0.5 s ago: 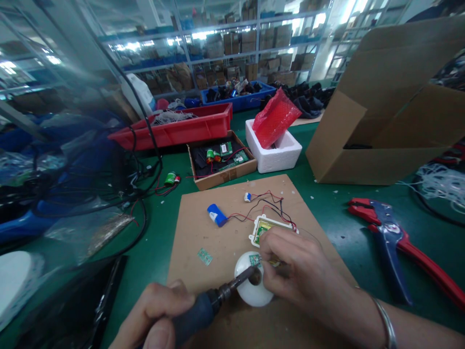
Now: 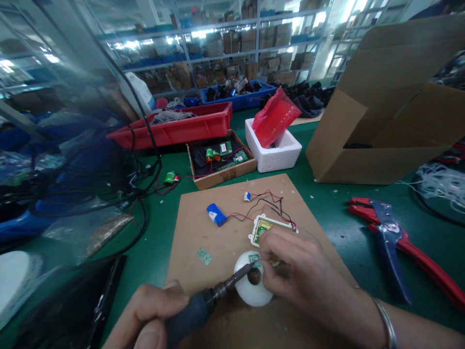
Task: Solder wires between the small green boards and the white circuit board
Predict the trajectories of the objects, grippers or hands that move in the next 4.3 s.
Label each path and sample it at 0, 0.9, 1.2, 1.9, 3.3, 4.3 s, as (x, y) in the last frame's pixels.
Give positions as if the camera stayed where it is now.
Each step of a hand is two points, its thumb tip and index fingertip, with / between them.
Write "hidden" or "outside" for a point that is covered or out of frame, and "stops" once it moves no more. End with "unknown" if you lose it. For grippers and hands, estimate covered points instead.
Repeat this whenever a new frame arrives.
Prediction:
white-framed circuit board with wired blue batteries: (271, 231) (271, 231) (270, 244) (272, 241) stops
right hand: (268, 262)/(269, 272) (270, 263)/(273, 269) (267, 234)/(264, 228) (265, 256)/(272, 265) (266, 260)/(268, 262) (265, 260)/(266, 265)

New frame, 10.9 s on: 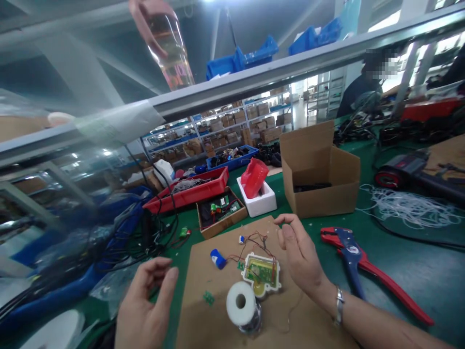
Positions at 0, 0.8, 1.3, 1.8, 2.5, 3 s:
white-framed circuit board with wired blue batteries: (261, 273) (256, 265) (259, 272) (262, 279) stops
black heat-shrink sleeve: hidden hidden (211, 193) (251, 252) stops
left hand: (172, 269)/(165, 263) (228, 207)/(226, 204) (212, 195)/(212, 197) unknown
right hand: (284, 224)/(275, 225) (251, 281)/(245, 257) unknown

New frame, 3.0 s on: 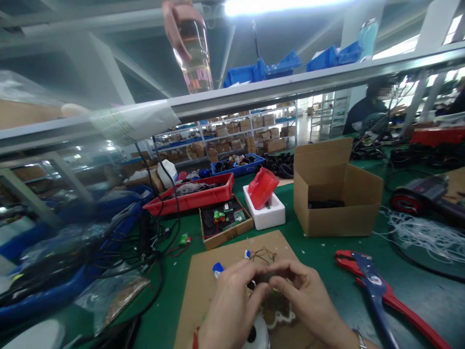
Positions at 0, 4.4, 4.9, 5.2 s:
small green board: hidden hidden (252, 284) (251, 295)
black heat-shrink sleeve: (263, 278) (273, 252) (235, 285) (235, 301)
left hand: (267, 283)/(273, 282) (271, 263)/(272, 246) (231, 296)/(235, 283) (230, 312)/(234, 300)
right hand: (269, 276)/(266, 275) (277, 253)/(271, 247) (263, 284)/(258, 268) (255, 297)/(258, 299)

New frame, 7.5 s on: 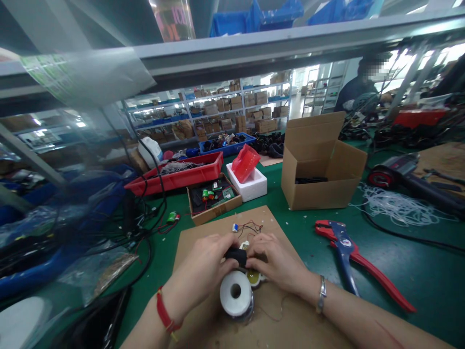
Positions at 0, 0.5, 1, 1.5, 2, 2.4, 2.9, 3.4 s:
white-framed circuit board with wired blue batteries: (254, 269) (254, 269) (258, 247) (243, 204) (208, 235) (173, 291) (206, 341) (208, 340)
small green board: hidden hidden (250, 222) (219, 209) (178, 192) (166, 243) (230, 296) (227, 296)
black heat-shrink sleeve: (237, 257) (244, 256) (252, 237) (230, 193) (186, 221) (161, 271) hidden hidden
left hand: (235, 261)/(239, 254) (235, 242)/(239, 241) (256, 241)/(257, 228) (227, 182)/(235, 188) (183, 204)/(192, 210) (168, 252)/(176, 261) (225, 298)/(218, 303) (223, 291)/(224, 288)
right hand: (245, 266)/(246, 261) (252, 261)/(252, 258) (253, 223)/(253, 229) (241, 197)/(242, 174) (236, 231)/(236, 219) (249, 218)/(246, 226) (289, 224)/(290, 202) (248, 307)/(229, 309)

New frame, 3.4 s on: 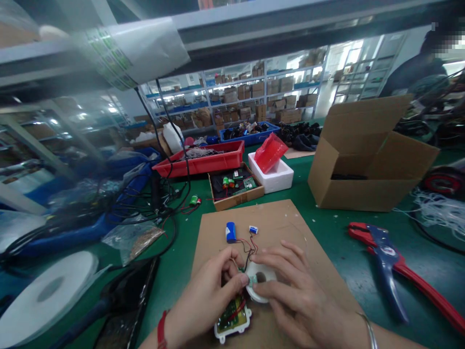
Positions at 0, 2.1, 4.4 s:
white-framed circuit board with wired blue batteries: (232, 318) (234, 277) (234, 277)
small green board: (252, 282) (262, 291) hidden
left hand: (248, 277)/(248, 273) (253, 302)/(263, 301) unknown
right hand: (274, 296)/(256, 295) (265, 293)/(255, 272) (264, 314)/(264, 300)

